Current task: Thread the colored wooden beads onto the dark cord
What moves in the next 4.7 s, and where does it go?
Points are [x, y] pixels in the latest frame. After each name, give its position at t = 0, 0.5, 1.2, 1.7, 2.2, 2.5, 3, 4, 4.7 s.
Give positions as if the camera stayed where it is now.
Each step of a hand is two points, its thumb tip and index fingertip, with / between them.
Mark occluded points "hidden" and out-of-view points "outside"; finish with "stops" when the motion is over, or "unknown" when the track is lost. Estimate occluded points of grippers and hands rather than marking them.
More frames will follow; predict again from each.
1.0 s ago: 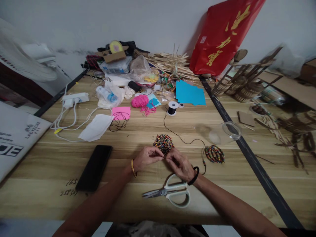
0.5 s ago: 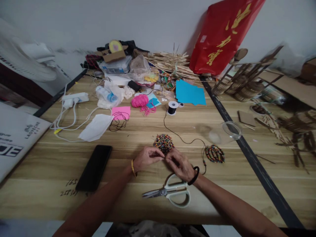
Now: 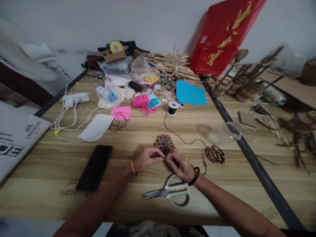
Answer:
left hand: [164, 161]/[164, 159] [165, 161]/[165, 159] [165, 161]/[165, 159] [165, 161]/[165, 159] [166, 161]/[165, 159] [166, 162]/[164, 159] [166, 163]/[163, 162] [163, 160]/[162, 161] [155, 149]/[155, 150]

